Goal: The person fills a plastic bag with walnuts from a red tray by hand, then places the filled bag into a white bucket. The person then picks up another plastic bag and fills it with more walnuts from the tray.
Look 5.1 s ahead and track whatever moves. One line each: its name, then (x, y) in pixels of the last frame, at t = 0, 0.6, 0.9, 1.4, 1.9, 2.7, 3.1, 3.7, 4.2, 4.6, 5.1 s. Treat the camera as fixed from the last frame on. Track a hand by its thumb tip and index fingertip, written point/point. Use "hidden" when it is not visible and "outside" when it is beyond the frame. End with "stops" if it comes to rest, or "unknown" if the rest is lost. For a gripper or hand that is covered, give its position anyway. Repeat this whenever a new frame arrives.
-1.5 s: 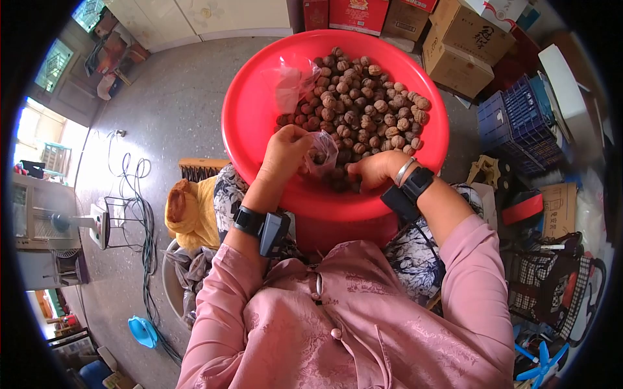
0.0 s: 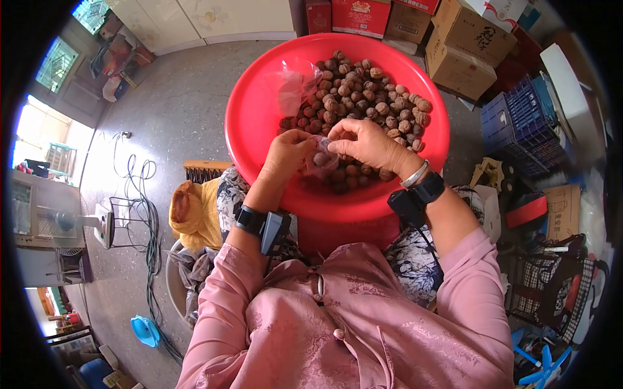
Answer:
dark brown walnut: hidden hidden hidden hidden hidden (345, 142) (319, 154) stops
right hand: (333, 147)/(334, 143) (336, 141)/(334, 136) (332, 138)/(332, 136) (386, 127)/(388, 124) (397, 162)/(395, 158) (349, 152)/(354, 135) (332, 141)/(340, 133) (336, 139)/(338, 139) (337, 136)/(343, 142) (357, 179)/(347, 169) (360, 188)/(354, 182)

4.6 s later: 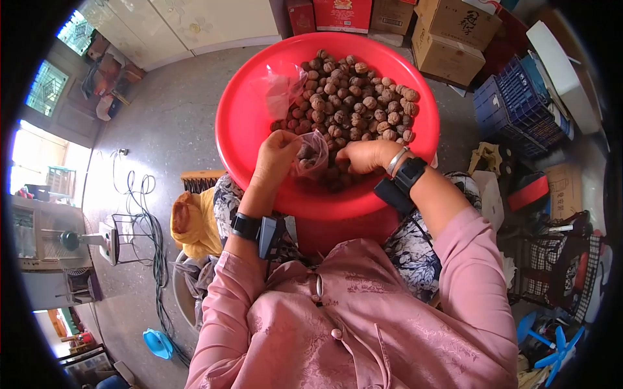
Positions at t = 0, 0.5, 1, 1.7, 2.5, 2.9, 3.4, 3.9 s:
light brown walnut: hidden hidden hidden hidden (319, 143) (310, 155) (310, 156) (316, 155)
right hand: (350, 175)/(339, 167) (353, 183)/(348, 179) (353, 185)/(353, 180) (346, 190)/(346, 183) (327, 152)/(324, 139) (326, 141)/(328, 137) (314, 142)/(317, 135) (317, 140)/(325, 135)

